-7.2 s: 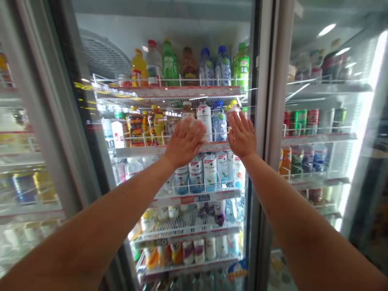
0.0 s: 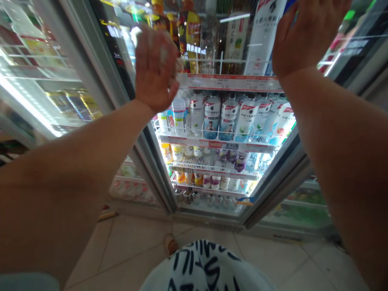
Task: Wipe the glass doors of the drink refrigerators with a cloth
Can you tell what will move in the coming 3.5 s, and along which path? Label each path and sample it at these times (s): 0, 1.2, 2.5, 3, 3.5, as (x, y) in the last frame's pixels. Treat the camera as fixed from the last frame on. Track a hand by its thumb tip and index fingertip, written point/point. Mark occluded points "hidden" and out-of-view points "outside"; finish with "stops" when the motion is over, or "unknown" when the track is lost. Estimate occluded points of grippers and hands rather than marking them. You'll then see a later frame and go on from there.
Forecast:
crumpled off-white cloth: (164, 55) (184, 37) (196, 33) (211, 86) (218, 89)
left hand: (171, 82)/(171, 50) (193, 75)/(201, 40) (201, 71)/(208, 25) (206, 94)/(219, 88) (212, 99)/(225, 98)

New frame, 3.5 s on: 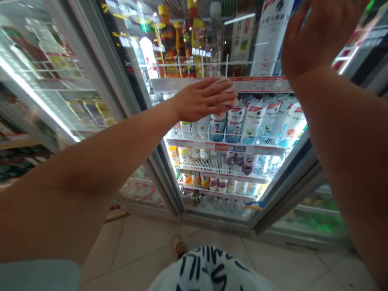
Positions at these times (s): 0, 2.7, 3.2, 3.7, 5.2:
crumpled off-white cloth: (224, 92) (270, 27) (276, 24) (283, 22) outside
right hand: (311, 5)/outside (291, 14)/outside unknown

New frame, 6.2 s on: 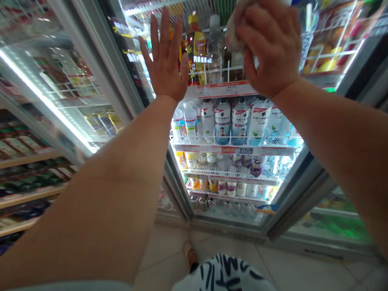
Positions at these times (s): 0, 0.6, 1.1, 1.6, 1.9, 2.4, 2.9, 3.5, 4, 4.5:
crumpled off-white cloth: (241, 26) (230, 47) (254, 36) hidden hidden hidden (222, 70) (241, 40) (246, 38) (228, 26)
left hand: (185, 58)/(179, 21) (183, 56)/(179, 21) (182, 53)/(176, 23) (180, 54)/(174, 24) (181, 53)/(173, 24) (180, 54)/(172, 27) (182, 55)/(176, 22) (180, 61)/(179, 22) (184, 58)/(181, 24) (186, 59)/(182, 24)
right hand: (247, 53)/(233, 28) (239, 68)/(221, 50) (255, 40)/(245, 15) unknown

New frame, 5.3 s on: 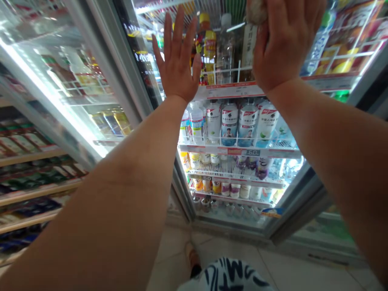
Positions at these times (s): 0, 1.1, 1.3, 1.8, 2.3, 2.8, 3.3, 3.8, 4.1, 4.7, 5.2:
crumpled off-white cloth: (258, 11) (246, 17) (230, 39) (225, 58) (240, 35) (225, 68) (227, 64) (233, 29) (234, 37) (241, 39) (263, 50)
left hand: (195, 59)/(194, 21) (196, 59)/(195, 20) (195, 60)/(195, 20) (198, 58)/(194, 21) (201, 56)/(195, 22) (197, 58)/(194, 23) (198, 57)/(197, 21) (199, 59)/(200, 21) (200, 65)/(202, 23) (184, 100)/(184, 73) (183, 99)/(182, 72)
right hand: (259, 29)/outside (244, 53)/(242, 10) (236, 63)/(224, 32) (233, 72)/(218, 54) (243, 56)/(231, 38) (228, 77)/(220, 60) (233, 79)/(221, 59) (240, 44)/(229, 24) (240, 53)/(236, 25) (246, 61)/(244, 24) (258, 74)/(267, 44)

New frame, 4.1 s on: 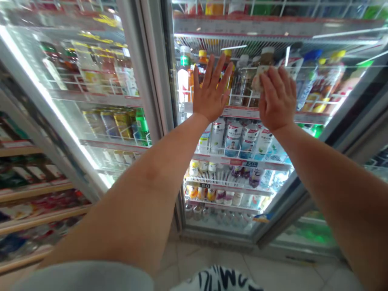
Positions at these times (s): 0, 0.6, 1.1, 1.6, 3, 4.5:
crumpled off-white cloth: (259, 79) (265, 82) (278, 92) (264, 105) (277, 59) (271, 53)
left hand: (229, 92)/(236, 63) (207, 115)/(211, 94) (206, 115)/(211, 94) (205, 115)/(209, 96) (208, 81)/(208, 56) (213, 77)/(207, 50)
right hand: (264, 92)/(261, 72) (267, 98)/(268, 73) (272, 107)/(280, 88) (266, 116)/(269, 98) (285, 75)/(272, 58) (271, 72)/(269, 43)

